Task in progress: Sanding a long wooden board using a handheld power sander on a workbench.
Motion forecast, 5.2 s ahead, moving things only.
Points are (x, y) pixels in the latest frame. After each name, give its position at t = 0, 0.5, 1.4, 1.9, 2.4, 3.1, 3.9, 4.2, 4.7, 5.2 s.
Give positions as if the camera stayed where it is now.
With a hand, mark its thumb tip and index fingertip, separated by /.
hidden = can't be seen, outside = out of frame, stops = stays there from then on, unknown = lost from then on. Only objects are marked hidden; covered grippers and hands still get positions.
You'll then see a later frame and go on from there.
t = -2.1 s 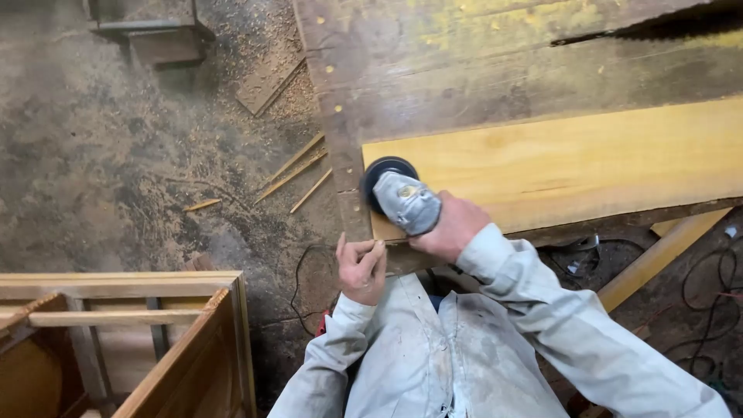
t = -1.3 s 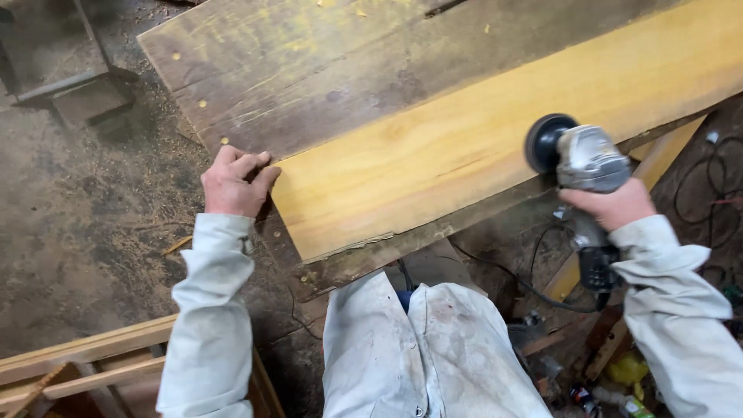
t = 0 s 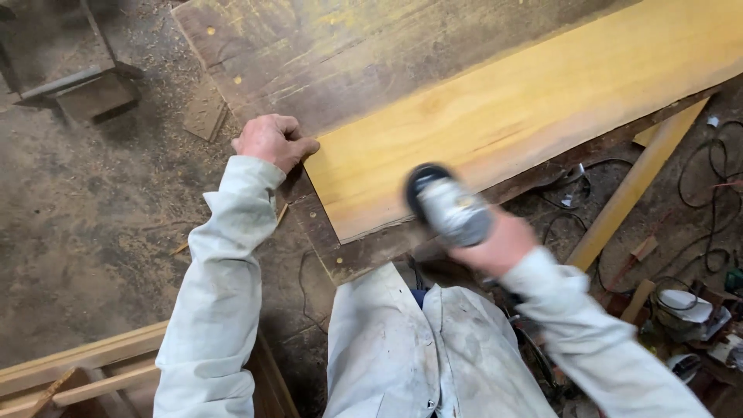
handheld power sander: (454, 212) (602, 153) (384, 210) (624, 145) (641, 253) (604, 278) (657, 250) (686, 237) (645, 234) (643, 276)
long yellow wooden board: (546, 102) (546, 102) (546, 102) (546, 102) (546, 102) (631, 77) (611, 76) (597, 76) (570, 77) (541, 79)
left hand: (319, 146)/(300, 149) (315, 147)/(294, 152) (311, 145)/(295, 149) (376, 240)/(365, 155) (384, 262)/(407, 216) (424, 249)/(429, 199) (409, 233)/(371, 199) unknown
right hand: (441, 255)/(467, 229) (573, 169)/(588, 164) (375, 258)/(408, 223) (600, 159)/(612, 153) (625, 241)/(619, 252) (596, 271)/(586, 279) (649, 237)/(640, 247) (679, 223)/(668, 234) (658, 213)/(637, 240) (637, 261)/(626, 271)

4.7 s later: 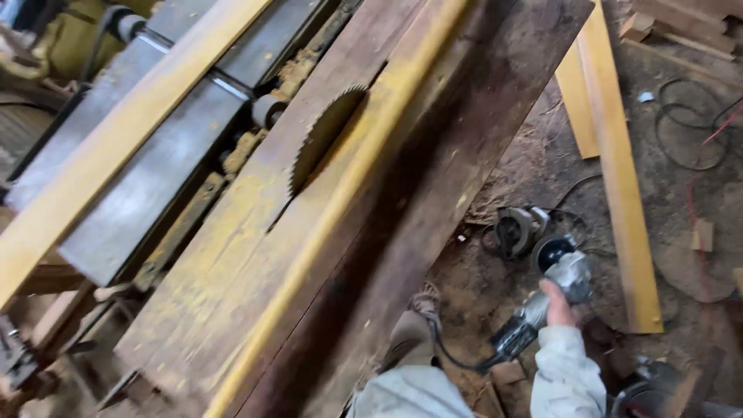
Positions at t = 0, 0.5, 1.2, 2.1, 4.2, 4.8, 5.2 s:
handheld power sander: (550, 295) (577, 339) (573, 312) (606, 252) (577, 239) (598, 299) (606, 309)
long yellow wooden board: (385, 228) (366, 238) (364, 250) (371, 214) (438, 278) (420, 249) (405, 232)
right hand: (535, 276)/(559, 298) (561, 325)/(563, 339) (560, 305)/(562, 316) (585, 258)/(582, 271) (566, 232)/(618, 249) (580, 291)/(606, 312) (592, 297)/(616, 323)

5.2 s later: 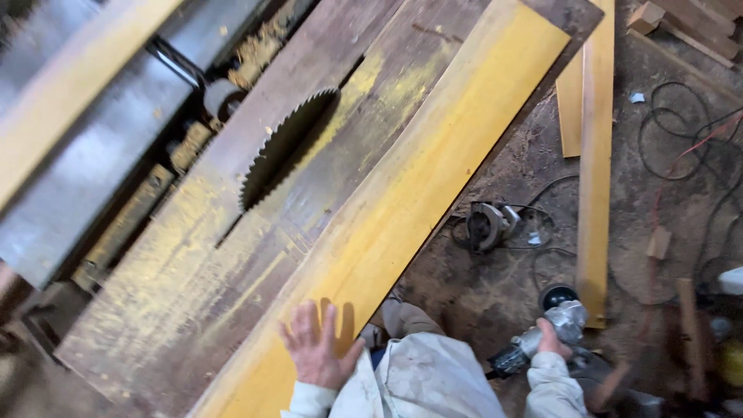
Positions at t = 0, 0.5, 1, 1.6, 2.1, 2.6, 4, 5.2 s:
handheld power sander: (550, 331) (549, 323) (519, 345) (526, 350) (515, 369) (519, 387) (375, 279) (296, 384)
long yellow wooden board: (366, 250) (379, 248) (321, 324) (335, 300) (338, 280) (335, 274) (342, 272) (342, 272)
left hand: (365, 340)/(331, 307) (315, 390)/(290, 376) outside outside outside outside outside outside
right hand: (540, 320)/(558, 343) (506, 307)/(527, 328) (433, 331)/(462, 337) (484, 348)/(517, 357) (502, 363)/(534, 381) (506, 380)/(534, 398) (371, 314)/(384, 282) outside/(323, 379)

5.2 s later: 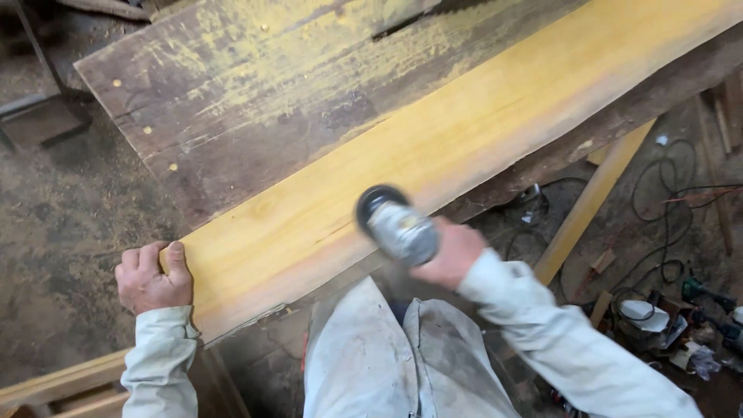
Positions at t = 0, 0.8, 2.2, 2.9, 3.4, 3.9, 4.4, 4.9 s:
handheld power sander: (402, 230) (596, 80) (492, 98) (630, 57) (649, 99) (535, 136) (409, 194) (542, 138)
right hand: (407, 267)/(426, 236) (574, 101)/(584, 83) (467, 139)/(491, 118) (605, 79)/(623, 73) (618, 120)/(632, 111) (514, 166)/(534, 151) (389, 236)/(416, 211) (520, 166)/(540, 154)

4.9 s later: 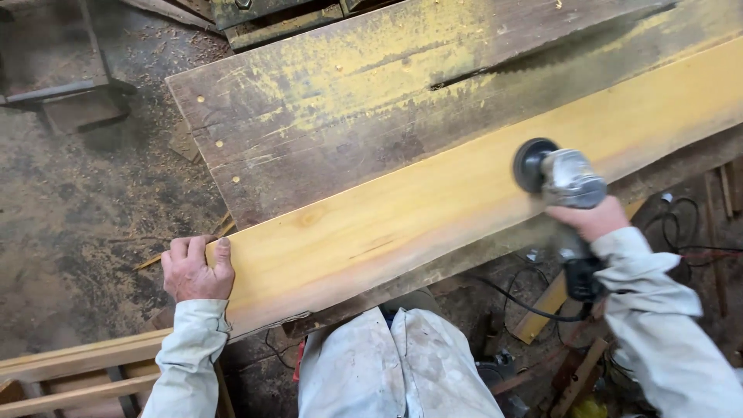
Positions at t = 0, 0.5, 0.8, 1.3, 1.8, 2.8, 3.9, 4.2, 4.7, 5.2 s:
handheld power sander: (571, 189) (600, 152) (470, 188) (270, 264) (245, 274) (331, 258) (431, 197) (468, 201) (266, 323) (436, 257)
long yellow wooden board: (499, 180) (499, 180) (471, 192) (486, 178) (500, 168) (481, 180) (477, 181) (450, 190) (457, 181) (514, 167)
left hand: (223, 239)/(210, 242) (239, 240)/(224, 228) (224, 294)/(236, 289) (283, 317)/(273, 295) (290, 309)/(284, 295) (302, 333)/(272, 304) (295, 326)/(274, 295) (184, 260)/(210, 234) (217, 243)/(219, 233) (204, 246)/(208, 238)
right hand: (549, 213)/(566, 203) (581, 167)/(586, 150) (458, 221)/(472, 199) (267, 304)/(287, 269) (246, 317)/(273, 276) (313, 304)/(344, 262) (417, 229)/(435, 202) (453, 229)/(468, 204) (269, 360)/(299, 323) (421, 295)/(443, 279)

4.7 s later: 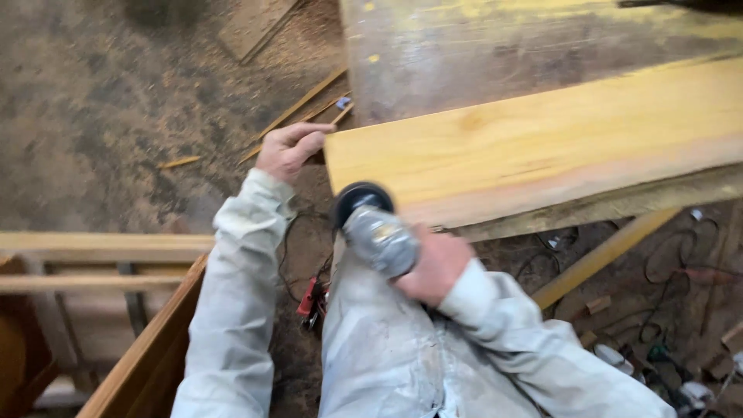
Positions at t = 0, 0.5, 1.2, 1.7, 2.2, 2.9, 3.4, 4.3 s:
handheld power sander: (377, 238) (565, 208) outside outside (607, 153) outside outside (729, 86)
long yellow wooden board: (557, 142) (633, 136) (665, 124) (627, 134) (492, 162) (528, 148) stops
left hand: (334, 141)/(337, 131) (318, 142)/(323, 133) (359, 130)/(355, 102) (618, 119)/(618, 81) (464, 132)/(460, 103) (478, 126)/(470, 104) (480, 129)/(476, 106) (489, 119)/(486, 92)
right hand: (382, 275)/(409, 245) (545, 242)/(561, 232) outside outside (619, 192)/(606, 162) outside outside (706, 129)/(710, 117)

